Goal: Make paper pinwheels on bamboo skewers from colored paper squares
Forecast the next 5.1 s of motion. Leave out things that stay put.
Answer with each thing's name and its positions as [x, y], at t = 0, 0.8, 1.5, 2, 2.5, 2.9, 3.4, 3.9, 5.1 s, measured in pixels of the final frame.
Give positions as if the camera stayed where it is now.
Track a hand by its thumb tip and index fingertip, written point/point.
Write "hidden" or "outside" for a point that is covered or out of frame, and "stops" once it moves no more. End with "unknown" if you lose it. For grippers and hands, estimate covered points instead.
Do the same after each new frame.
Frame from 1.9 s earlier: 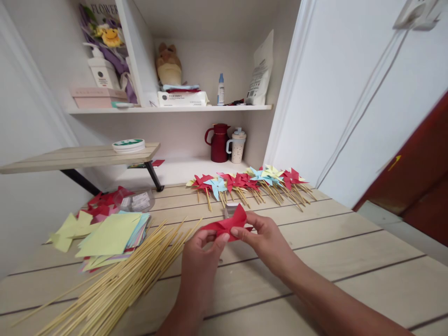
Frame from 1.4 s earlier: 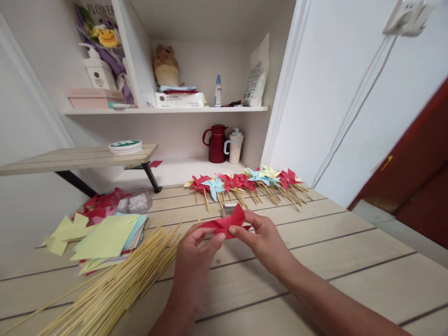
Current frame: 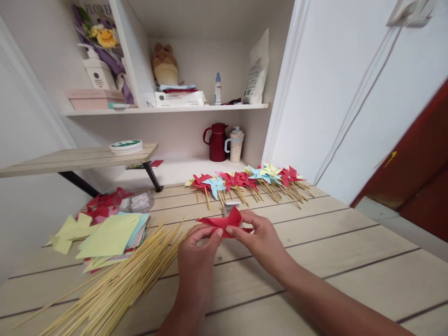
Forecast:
red paper pinwheel: [225, 223] [196, 214] [201, 216] [200, 216] [199, 216] [201, 217] stops
small metal pin: hidden hidden hidden [221, 268] hidden hidden hidden hidden [223, 256]
left hand: [221, 230]/[220, 231] [193, 219]/[192, 219] [196, 222]/[197, 224] [195, 222]/[194, 222] [195, 222]/[194, 222] [198, 223]/[195, 222] [198, 223]/[195, 221] [199, 223]/[196, 223] [197, 224]/[197, 225]
right hand: [227, 226]/[227, 230] [231, 255]/[227, 260] [224, 279]/[222, 284] [225, 255]/[219, 262] [227, 261]/[221, 268] [230, 288]/[231, 279] [231, 262]/[226, 271] [228, 253]/[228, 262] [230, 258]/[226, 256]

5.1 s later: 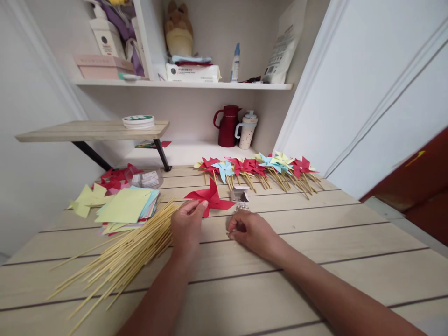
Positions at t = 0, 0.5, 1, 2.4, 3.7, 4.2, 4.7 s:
red paper pinwheel: [211, 198] [211, 198] [211, 198] [233, 204] [235, 204] [234, 201] [226, 198]
left hand: [207, 202]/[206, 203] [207, 202]/[207, 204] [207, 202]/[206, 203] [227, 209]/[230, 213] [234, 214]/[237, 211] [230, 207]/[230, 212] [219, 205]/[220, 208]
right hand: [235, 235]/[232, 234] [233, 235]/[229, 231] [234, 234]/[230, 236] [237, 212]/[241, 220] [241, 209]/[244, 215] [240, 210]/[243, 216] [244, 209]/[245, 213]

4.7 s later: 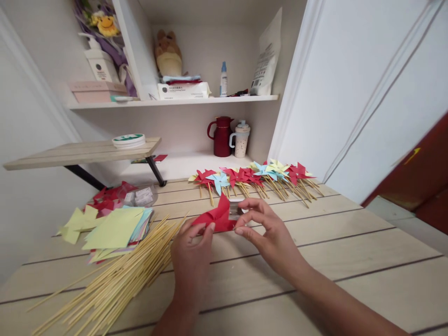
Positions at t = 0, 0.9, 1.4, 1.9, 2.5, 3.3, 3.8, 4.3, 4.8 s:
red paper pinwheel: [218, 217] [229, 221] [232, 222] [235, 217] [230, 223] [231, 222] [225, 224] [216, 219] [220, 219]
left hand: [212, 224]/[213, 227] [225, 228]/[222, 231] [228, 230]/[226, 233] [230, 228]/[224, 221] [226, 227]/[226, 229] [229, 228]/[225, 228] [225, 227]/[224, 232] [216, 222]/[216, 229] [220, 224]/[220, 229]
right hand: [237, 228]/[238, 232] [237, 224]/[233, 218] [234, 229]/[232, 229] [236, 224]/[234, 222] [232, 230]/[230, 230] [233, 227]/[231, 227] [233, 225]/[234, 222] [229, 233]/[232, 233] [230, 231]/[234, 237]

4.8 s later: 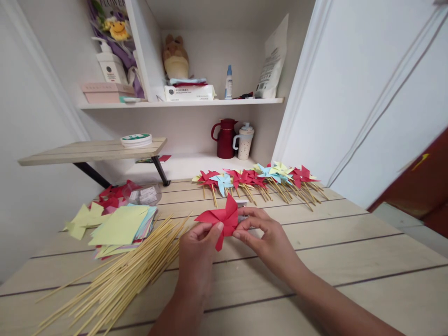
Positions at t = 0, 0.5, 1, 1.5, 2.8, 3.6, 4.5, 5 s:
red paper pinwheel: [225, 218] [232, 223] [235, 224] [238, 219] [233, 224] [228, 226] [207, 217] [212, 220]
left hand: [224, 223]/[224, 228] [228, 226]/[229, 233] [232, 228]/[233, 229] [234, 229]/[229, 224] [232, 228]/[229, 233] [229, 229]/[228, 234] [207, 221]/[206, 226] [213, 223]/[211, 231]
right hand: [235, 230]/[238, 236] [241, 222]/[236, 208] [237, 227]/[234, 223] [242, 222]/[238, 220] [237, 227]/[235, 227] [234, 226]/[238, 231] [234, 253]/[222, 259] [242, 257]/[231, 268]

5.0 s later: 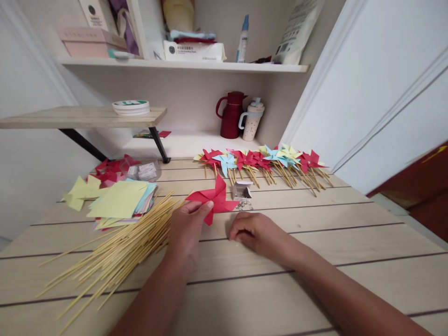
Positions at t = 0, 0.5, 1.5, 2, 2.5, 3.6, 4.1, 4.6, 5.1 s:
right hand: [242, 235]/[230, 244] [243, 238]/[238, 236] [242, 230]/[232, 230] [237, 239]/[233, 238] [242, 236]/[227, 240] [245, 241]/[237, 246] [233, 244]/[230, 244] [238, 242]/[230, 243] [237, 238]/[231, 245]

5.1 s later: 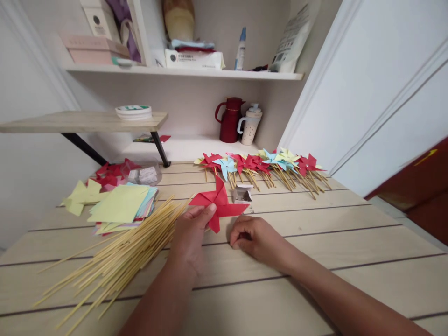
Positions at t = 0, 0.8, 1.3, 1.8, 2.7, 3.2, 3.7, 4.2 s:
red paper pinwheel: [218, 203] [231, 205] [238, 208] [237, 206] [236, 209] [236, 209] [236, 206] [240, 207]
left hand: [220, 205]/[214, 218] [226, 208]/[227, 212] [233, 212]/[236, 213] [237, 216]/[241, 216] [238, 214]/[237, 218] [240, 213]/[239, 218] [233, 210]/[233, 215] [235, 211]/[236, 210]
right hand: [240, 242]/[234, 249] [242, 218]/[245, 223] [245, 216]/[249, 223] [244, 217]/[246, 221] [246, 214]/[247, 220] [245, 214]/[243, 220] [246, 213]/[247, 218] [246, 213]/[248, 220]

